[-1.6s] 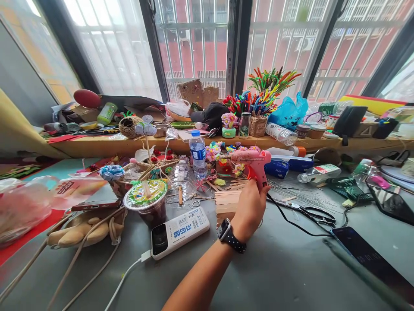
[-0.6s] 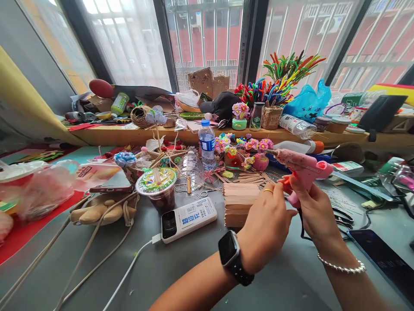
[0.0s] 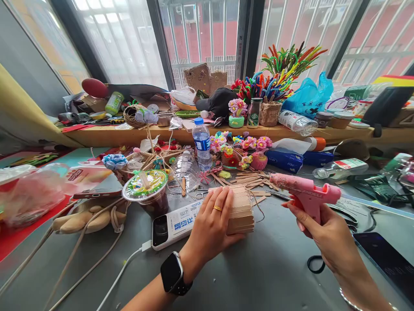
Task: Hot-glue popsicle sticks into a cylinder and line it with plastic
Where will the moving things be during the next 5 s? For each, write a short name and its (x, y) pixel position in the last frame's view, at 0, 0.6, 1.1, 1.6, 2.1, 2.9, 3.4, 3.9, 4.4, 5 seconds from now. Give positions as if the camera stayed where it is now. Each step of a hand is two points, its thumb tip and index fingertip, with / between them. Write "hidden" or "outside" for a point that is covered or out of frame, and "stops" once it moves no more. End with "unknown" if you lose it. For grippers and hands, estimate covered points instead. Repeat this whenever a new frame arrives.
pink hot glue gun: (309, 194) (307, 214) (312, 223) (310, 225) (309, 225) (311, 225) (309, 219) (310, 227) (311, 226) (306, 222)
translucent glue stick: (375, 206) (358, 216) (359, 233) (357, 237) (356, 238) (355, 239) (350, 229) (356, 239) (352, 237) (345, 232)
left hand: (246, 235)/(235, 192) (245, 227)/(236, 202) (244, 228)/(237, 205) stops
right hand: (290, 208)/(289, 203) (287, 222)/(292, 229) (288, 233)/(283, 219) (288, 228)/(292, 237) (288, 228)/(291, 235) (291, 229)/(294, 238) (285, 224)/(278, 214) (288, 231)/(289, 230) (292, 229)/(279, 216) (288, 224)/(274, 212)

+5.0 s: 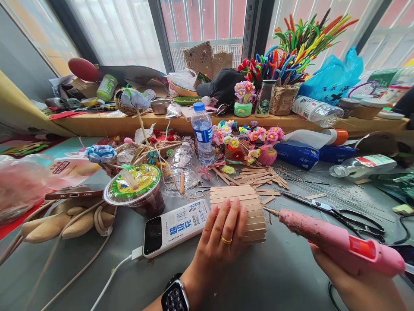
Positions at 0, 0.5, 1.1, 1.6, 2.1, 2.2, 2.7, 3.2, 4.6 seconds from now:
pink hot glue gun: (340, 243) (340, 242) (339, 242) (337, 242) (335, 242) (337, 246) (342, 251) (345, 254) (336, 250)
translucent glue stick: (409, 269) (408, 268) (409, 270) (409, 272) (412, 271) outside outside outside outside
right hand: (313, 241)/(292, 224) (314, 245)/(300, 228) (311, 243)/(309, 245) (305, 243)/(292, 223) (309, 250)/(296, 230) (308, 252)/(295, 231) (309, 250)/(298, 225) (312, 252)/(299, 230) (309, 248)/(309, 251)

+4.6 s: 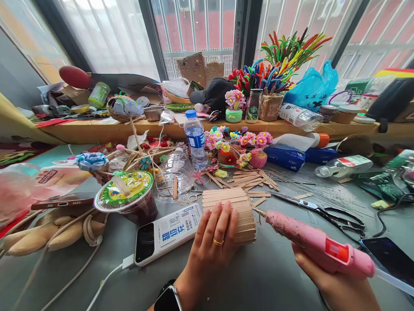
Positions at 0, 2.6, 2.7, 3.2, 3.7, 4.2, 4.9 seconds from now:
pink hot glue gun: (318, 244) hidden (325, 224) (316, 211) (308, 214) (314, 210) (313, 218)
translucent glue stick: (395, 282) hidden outside outside (406, 252) (404, 234) (391, 232)
left hand: (244, 237)/(237, 215) (234, 247)/(217, 199) (232, 245)/(208, 194) (206, 232)/(201, 202) (214, 228)/(211, 207) (237, 230)/(237, 228) (234, 234)/(234, 229)

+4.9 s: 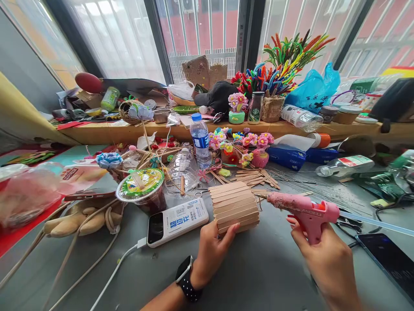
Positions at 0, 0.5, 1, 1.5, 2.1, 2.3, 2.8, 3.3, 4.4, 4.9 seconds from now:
pink hot glue gun: (309, 212) (308, 211) (307, 210) (309, 211) (314, 213) (316, 214) (313, 214) (311, 213) (309, 193) (291, 196)
popsicle stick cylinder: (234, 207) (234, 208) (234, 207) (235, 207) (234, 207) (235, 208) (235, 208) (235, 208) (232, 208) (254, 222)
translucent glue stick: (376, 223) (374, 222) (374, 222) (373, 223) (376, 224) (375, 221) (374, 221) (371, 220) (375, 209) (338, 207)
left hand: (235, 225)/(236, 222) (235, 225)/(235, 221) (235, 225)/(235, 223) (235, 225)/(236, 222) (235, 225)/(235, 223) (236, 225)/(236, 222) (235, 226)/(236, 224) (236, 225)/(235, 223) (245, 236)/(240, 238) (245, 252)/(246, 253)
right hand: (293, 224)/(308, 236) (297, 225)/(306, 235) (290, 221)/(304, 233) (291, 221)/(305, 233) (298, 225)/(308, 234) (301, 226)/(314, 239) (300, 227)/(314, 240) (300, 228)/(314, 239) (304, 198)/(301, 206) (291, 196)/(292, 209)

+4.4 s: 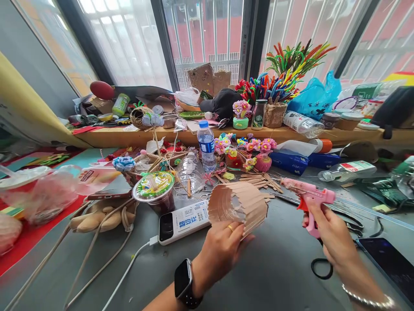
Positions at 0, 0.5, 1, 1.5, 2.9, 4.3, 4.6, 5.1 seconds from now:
pink hot glue gun: (310, 197) (293, 203) (297, 197) (299, 194) (286, 194) (283, 199) stops
popsicle stick cylinder: (238, 209) (258, 223) (234, 216) (240, 207) (237, 203) stops
translucent glue stick: (371, 213) (339, 215) (343, 207) (350, 198) (286, 262) (275, 270) (277, 275) (282, 268)
left hand: (250, 236)/(245, 237) (250, 250)/(251, 251) (226, 238)/(224, 250) (234, 226)/(236, 232) (279, 223)/(284, 231) (277, 219)/(282, 230) (276, 221)/(278, 229) (276, 220)/(284, 229)
right hand: (305, 201)/(302, 209) (293, 199)/(294, 212) (294, 196)/(302, 212) (292, 194)/(293, 195) (283, 201)/(280, 181) (284, 204)/(281, 197) (278, 204)/(277, 197) (281, 204)/(279, 197)

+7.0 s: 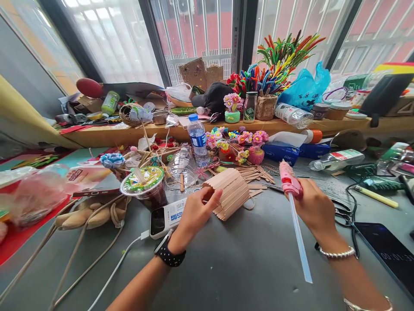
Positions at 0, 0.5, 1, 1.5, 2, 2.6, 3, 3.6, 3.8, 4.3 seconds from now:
pink hot glue gun: (289, 180) (279, 197) (283, 198) (271, 198) stops
popsicle stick cylinder: (227, 194) (226, 193) (215, 184) (212, 183) (212, 184) (234, 195) (234, 189) stops
translucent glue stick: (300, 238) (272, 238) (267, 232) (261, 228) stops
single popsicle stick: hidden hidden hidden hidden (257, 169) (245, 171) (242, 177) (245, 189) (244, 189) (242, 186)
left hand: (223, 191)/(218, 203) (225, 190)/(222, 202) (212, 186)/(204, 199) (212, 190)/(202, 204) (211, 183)/(207, 195) (241, 176)/(240, 181) (238, 162)/(241, 170) (245, 173)/(243, 160) (246, 176)/(244, 160) (241, 173)/(241, 162)
right hand: (289, 188)/(292, 184) (288, 205)/(289, 200) (306, 210)/(297, 200) (251, 188)/(252, 182) (259, 174)/(261, 175) (245, 181)/(246, 182) (241, 182)/(238, 159) (241, 186)/(239, 161) (240, 189)/(237, 164) (293, 209)/(296, 201)

